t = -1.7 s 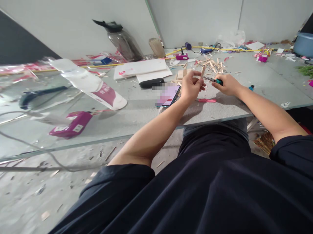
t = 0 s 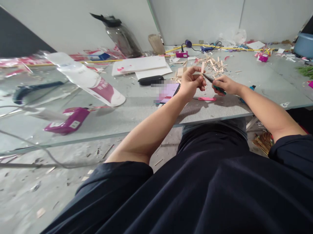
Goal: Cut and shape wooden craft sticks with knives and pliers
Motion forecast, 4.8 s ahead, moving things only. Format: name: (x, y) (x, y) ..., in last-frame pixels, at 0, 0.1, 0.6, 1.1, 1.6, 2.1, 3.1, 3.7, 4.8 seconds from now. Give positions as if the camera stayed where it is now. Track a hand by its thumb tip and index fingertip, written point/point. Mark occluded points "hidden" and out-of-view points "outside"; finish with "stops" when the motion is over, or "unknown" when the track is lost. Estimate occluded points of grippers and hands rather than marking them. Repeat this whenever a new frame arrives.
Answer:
teal-handled pliers: (214, 83) (214, 84) (218, 77) (218, 79) stops
right hand: (211, 82)/(217, 90) (212, 81)/(216, 90) (211, 80)/(219, 83) (212, 83)/(216, 84) (212, 83)/(217, 85) (211, 83)/(218, 85) (210, 83)/(218, 85) (210, 83)/(219, 85) (211, 83)/(220, 85)

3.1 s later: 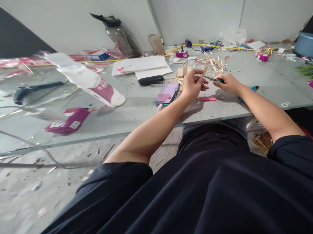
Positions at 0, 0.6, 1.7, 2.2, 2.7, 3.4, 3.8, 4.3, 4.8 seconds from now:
wooden craft stick: (205, 71) (205, 71) (205, 71) (206, 71) (206, 72) (205, 72) (204, 71) (196, 66) (202, 70)
teal-handled pliers: (218, 80) (218, 80) (217, 80) (218, 80) (218, 80) (218, 79) (217, 78) (220, 72) (219, 76)
right hand: (211, 83)/(218, 85) (210, 83)/(219, 85) (211, 83)/(220, 85) (212, 83)/(218, 85) (213, 84)/(220, 87) (212, 83)/(218, 84) (212, 82)/(216, 81) (215, 75)/(217, 78) (213, 80)/(216, 79)

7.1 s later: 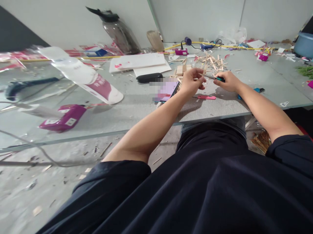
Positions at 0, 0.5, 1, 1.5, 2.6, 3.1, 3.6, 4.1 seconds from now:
left hand: (203, 80)/(205, 74) (203, 82)/(204, 76) (204, 84)/(204, 77) (204, 82)/(204, 75) (206, 75)/(201, 73) (202, 76)/(203, 69) (200, 75)/(202, 71) (199, 76)/(203, 68)
right hand: (211, 82)/(217, 84) (211, 83)/(217, 84) (211, 83)/(219, 85) (211, 82)/(221, 84) (212, 83)/(216, 89) (213, 79)/(216, 80) (211, 79)/(214, 75) (209, 79)/(214, 71)

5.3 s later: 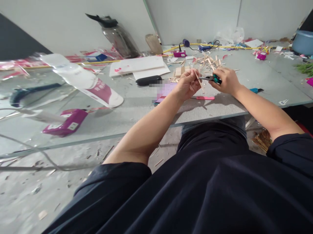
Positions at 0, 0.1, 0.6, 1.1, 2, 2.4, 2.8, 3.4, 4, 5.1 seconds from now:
wooden craft stick: (199, 79) (198, 80) (195, 79) (197, 82) (198, 87) (201, 87) (202, 85) (201, 70) (200, 70) (200, 65)
teal-handled pliers: (213, 79) (213, 79) (212, 81) (211, 80) (212, 82) (216, 75) (215, 76) (216, 75) (215, 87) (216, 88)
pink-handled knife: (202, 98) (202, 98) (202, 98) (202, 98) (202, 98) (202, 98) (202, 98) (202, 98) (202, 98) (211, 75)
left hand: (196, 68)/(195, 72) (196, 67)/(195, 70) (191, 66)/(191, 68) (195, 66)/(197, 68) (197, 72)/(198, 70) (201, 72)/(197, 75) (201, 70)/(195, 76) (201, 71)/(193, 74) (202, 75)/(193, 75) (194, 67)/(185, 70)
right hand: (208, 83)/(210, 76) (208, 83)/(211, 77) (207, 85)/(209, 79) (207, 85)/(208, 79) (207, 87)/(210, 81) (210, 80)/(214, 73) (209, 81)/(212, 75) (210, 78)/(216, 79) (211, 92)/(214, 87) (212, 78)/(212, 77)

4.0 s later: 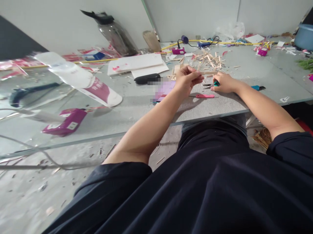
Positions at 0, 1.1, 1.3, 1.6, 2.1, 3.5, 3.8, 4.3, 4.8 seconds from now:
wooden craft stick: (199, 67) (199, 61) (200, 62) (201, 63) (202, 64) (208, 80) (207, 78) (207, 73) (214, 95)
pink-handled knife: (202, 96) (210, 73) (210, 71) (211, 72) (212, 71) (214, 73) (213, 72) (214, 71) (214, 92)
left hand: (201, 73)/(192, 73) (192, 64)/(183, 67) (194, 66)/(185, 69) (196, 66)/(186, 69) (197, 67)/(189, 70) (204, 75)/(199, 74) (203, 72)/(197, 73) (202, 70)/(197, 73) (205, 97)/(200, 104)
right hand: (211, 90)/(213, 84) (211, 75)/(212, 74) (212, 74)/(211, 73) (213, 76)/(212, 73) (214, 75)/(213, 73) (211, 74)/(214, 76) (209, 75)/(213, 75) (214, 76)/(212, 78) (216, 98)/(214, 95)

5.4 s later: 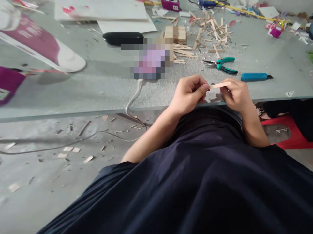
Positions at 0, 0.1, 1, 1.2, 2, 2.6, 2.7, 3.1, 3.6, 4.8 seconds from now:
wooden craft stick: (220, 85) (220, 84) (222, 91) (222, 92) (220, 98) (222, 100) (221, 99) (219, 98) (221, 99) (213, 95)
pink-handled knife: hidden hidden hidden hidden (216, 96) (218, 96) (217, 96) hidden hidden (224, 85)
left hand: (214, 86)/(205, 91) (213, 86)/(205, 92) (211, 94)/(206, 96) (211, 94)/(207, 96) (210, 95)/(205, 97) (217, 96)/(206, 98) (216, 97)/(206, 98) (214, 95)/(204, 97) (213, 96)/(206, 97) (211, 86)/(204, 92)
right hand: (220, 88)/(217, 91) (221, 89)/(217, 91) (223, 92)/(218, 91) (223, 91)/(219, 91) (226, 95)/(216, 93) (225, 96)/(217, 94) (225, 96)/(217, 94) (223, 95)/(215, 92) (224, 95)/(215, 94) (215, 68)/(219, 67)

